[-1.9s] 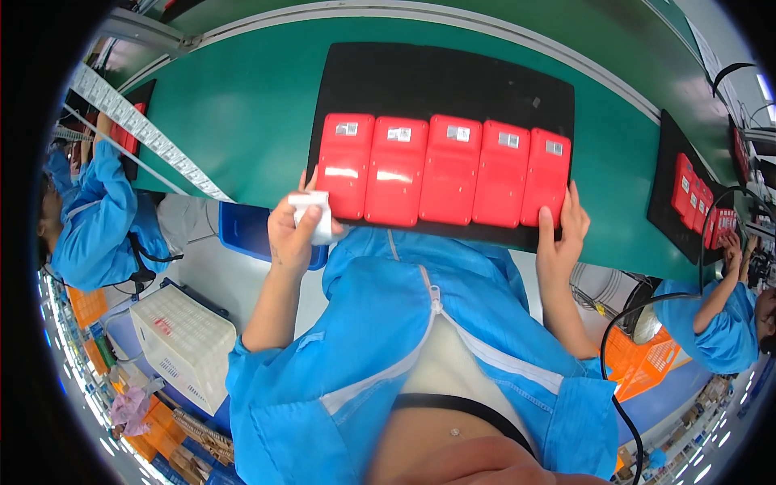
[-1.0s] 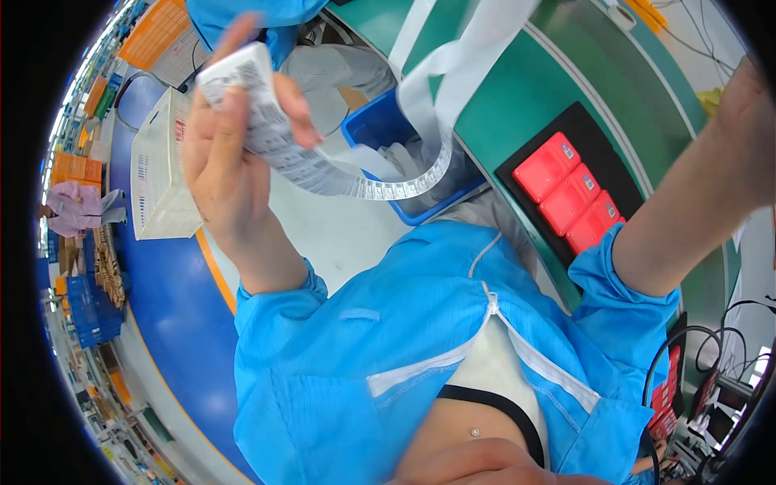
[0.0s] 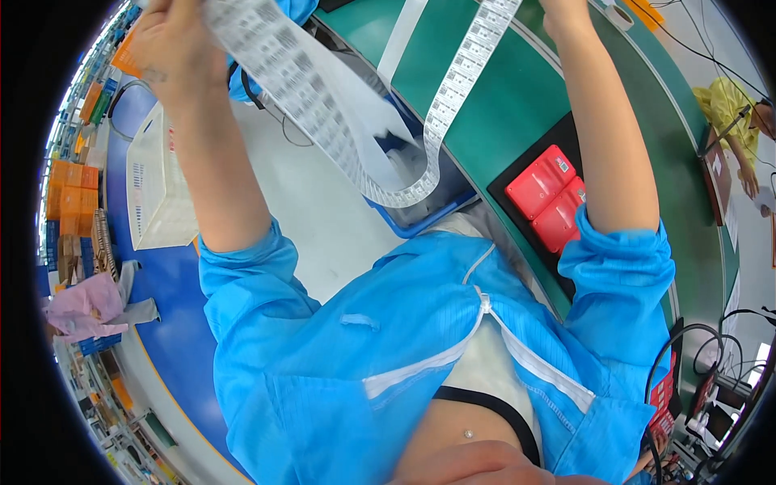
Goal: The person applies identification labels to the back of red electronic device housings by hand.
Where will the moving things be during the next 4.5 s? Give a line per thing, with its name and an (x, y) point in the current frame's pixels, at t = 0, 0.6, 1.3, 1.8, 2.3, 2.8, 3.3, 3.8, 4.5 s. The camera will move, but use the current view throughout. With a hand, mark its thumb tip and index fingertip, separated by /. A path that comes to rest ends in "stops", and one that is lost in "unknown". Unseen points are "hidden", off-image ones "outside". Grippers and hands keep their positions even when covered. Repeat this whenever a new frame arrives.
long strip of barcode labels: (255, 42) (348, 21) (549, 268) (548, 257) (560, 250) (554, 259) (550, 268) (551, 242) (553, 252)
white backing strip of clear stickers: (352, 109) (402, 107) (564, 244) (560, 225) (571, 222) (564, 229) (559, 247) (560, 215) (558, 224)
white barcode label: hidden hidden hidden (602, 291) (601, 294) (597, 294) (623, 285) stops
left hand: outside outside (554, 279)/(560, 270) (554, 264)/(556, 255) (565, 246)/(563, 247) (560, 253)/(558, 255) (557, 275)/(553, 276) (556, 245)/(557, 242) (563, 255)/(556, 257)
right hand: outside (484, 191)/(501, 143) (564, 278)/(570, 276) (614, 291)/(614, 293) (614, 294)/(612, 295) (609, 297)/(620, 298) (611, 275)/(612, 274) unknown

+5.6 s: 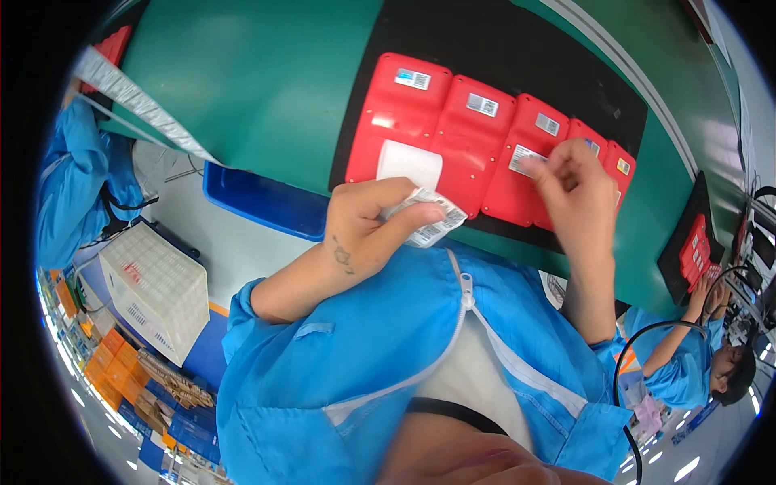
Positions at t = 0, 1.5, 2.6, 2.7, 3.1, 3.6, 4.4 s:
long strip of barcode labels: (429, 217) (383, 199) (356, 215) (355, 216) (357, 256) (260, 178) (334, 164)
white backing strip of clear stickers: (410, 164) (362, 155) (354, 181) (354, 180) (340, 203) (334, 223) (351, 217)
white barcode label: hidden hidden (404, 136) (404, 134) (389, 125) stops
left hand: (438, 213)/(432, 216) (388, 195)/(400, 194) (366, 224)/(376, 217) (363, 223)/(377, 216) (351, 253)/(369, 254) (284, 204)/(302, 179) (352, 183)/(355, 190)
right hand: (545, 169)/(556, 165) (416, 202)/(425, 177) (419, 132)/(432, 128) (415, 129)/(432, 126) (372, 191)/(394, 165) (354, 222)/(362, 225) (370, 200)/(373, 183)

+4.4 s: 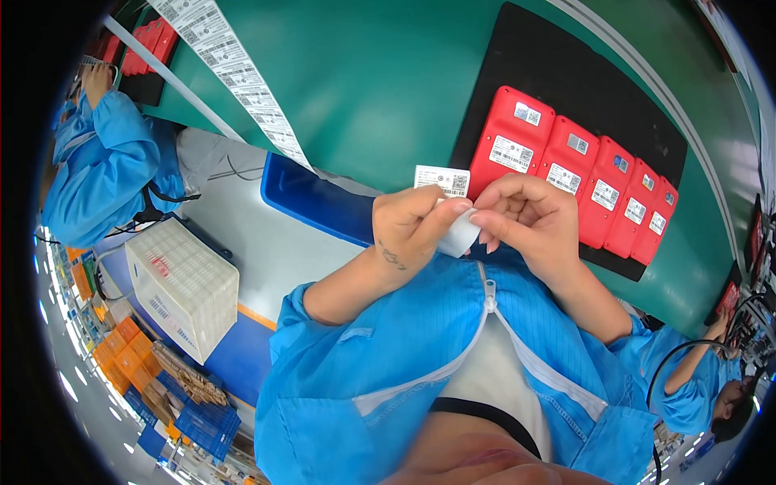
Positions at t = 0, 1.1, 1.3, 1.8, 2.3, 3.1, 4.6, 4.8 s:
long strip of barcode labels: (443, 183) (453, 182) (449, 193) (472, 208) (474, 207) (491, 208) (554, 230) (558, 230)
white backing strip of clear stickers: (458, 234) (465, 224) (468, 229) (457, 233) (467, 237) (503, 250) (541, 254) (545, 255)
left hand: (463, 203)/(459, 209) (482, 216)/(486, 200) (477, 227)/(479, 212) (468, 236)/(478, 221) (472, 229)/(482, 223) (514, 262)/(520, 240) (554, 258)/(552, 237) (556, 253)/(555, 240)
right hand: (481, 219)/(481, 205) (498, 205)/(499, 193) (533, 171)/(533, 161) (520, 155)/(524, 151) (514, 155)/(531, 146) (568, 179)/(571, 177) (601, 191)/(601, 191) (597, 189)/(598, 192)

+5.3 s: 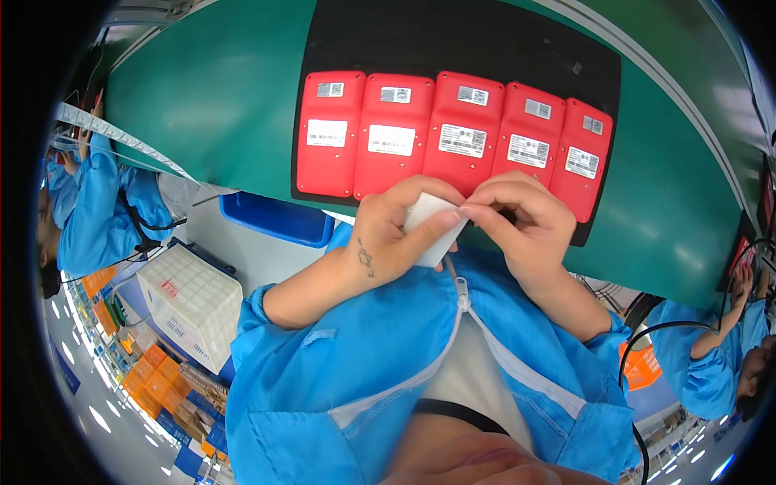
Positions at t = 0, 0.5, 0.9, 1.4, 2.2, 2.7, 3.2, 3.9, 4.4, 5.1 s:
black tray with five red housings: (461, 112) (461, 112) (461, 112) (461, 112) (461, 112) (460, 99) (645, 145) (709, 202) stops
black tray with five red housings: hidden hidden hidden hidden hidden hidden hidden outside (456, 48) (469, 166)
long strip of barcode labels: (415, 213) (433, 216) (454, 191) (455, 218) (458, 209) (402, 229) (392, 215) (353, 203) (260, 181) (313, 194)
white backing strip of clear stickers: (434, 227) (455, 232) (457, 232) (473, 238) (473, 238) (407, 258) (400, 240) (365, 216) (268, 186) (315, 202)
left hand: (453, 216)/(457, 206) (468, 234)/(467, 209) (466, 223)/(467, 211) (484, 237)/(482, 226) (484, 240)/(482, 226) (415, 266)/(424, 250) (409, 242)/(419, 229) (373, 216)/(380, 200) (253, 169)/(263, 153) (320, 184)/(329, 180)
right hand: (475, 208)/(476, 196) (542, 146)/(544, 145) (535, 144)/(543, 141) (587, 176)/(587, 170) (583, 157)/(588, 159) (337, 146)/(314, 121) (570, 161)/(566, 140) outside (589, 143)/(602, 104) (566, 234)/(592, 205)

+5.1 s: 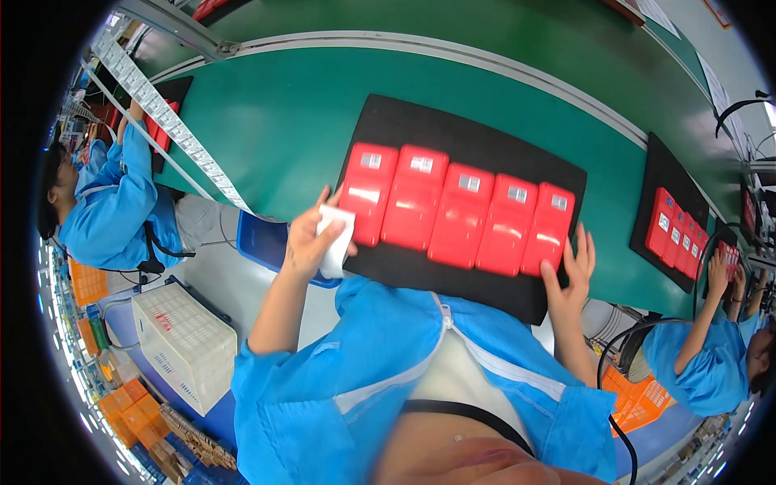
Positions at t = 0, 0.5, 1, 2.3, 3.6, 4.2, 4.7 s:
black tray with five red housings: (461, 204) (467, 184) (466, 176) stops
long strip of barcode labels: (335, 230) (351, 223) (197, 294) (446, 249) (457, 243) (445, 255) (437, 241)
white backing strip of clear stickers: (336, 238) (354, 227) (249, 281) (433, 210) (445, 206) (434, 222) (431, 206)
left hand: (342, 222)/(348, 221) (349, 206)/(357, 198) (245, 293)/(214, 266) (452, 245)/(458, 242) (462, 234)/(461, 243) (452, 264)/(454, 258) (444, 236)/(448, 230)
right hand: (544, 265)/(564, 237) (564, 237)/(573, 215) (277, 290)/(264, 269) (472, 245)/(474, 238) (563, 209)/(575, 201) (531, 202)/(533, 199) (525, 204)/(530, 204)

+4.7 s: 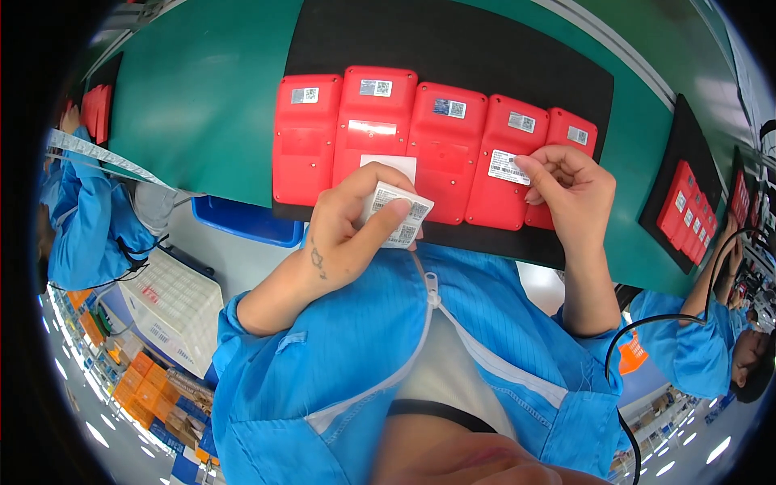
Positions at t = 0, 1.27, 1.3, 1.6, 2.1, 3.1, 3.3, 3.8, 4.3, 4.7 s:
long strip of barcode labels: (398, 216) (352, 221) (353, 221) (357, 215) (316, 227) (303, 211) (311, 214) (296, 213) (289, 218) (298, 266)
white backing strip of clear stickers: (388, 167) (342, 180) (342, 178) (330, 179) (291, 192) (295, 176) (291, 189) (286, 187) (278, 192) (268, 219)
white barcode label: hidden (458, 160) (458, 160) hidden hidden (438, 154) stops
white barcode label: hidden hidden hidden hidden hidden hidden (288, 169) (308, 147) (308, 144) (283, 144)
left hand: (406, 210)/(413, 199) (359, 218)/(370, 207) (358, 216)/(368, 207) (357, 216)/(366, 211) (314, 229)/(323, 223) (313, 201)/(329, 192) (316, 215)/(327, 202) (298, 216)/(311, 209) (290, 221)/(302, 214) (289, 277)/(299, 255)
right hand: (523, 160)/(528, 158) (471, 150)/(480, 148) (470, 151)/(480, 149) (395, 207)/(407, 180) (414, 123)/(421, 117) (319, 199)/(321, 179) (340, 165)/(342, 154) (342, 133)/(354, 126) (339, 129)/(353, 125) (269, 235)/(263, 208)

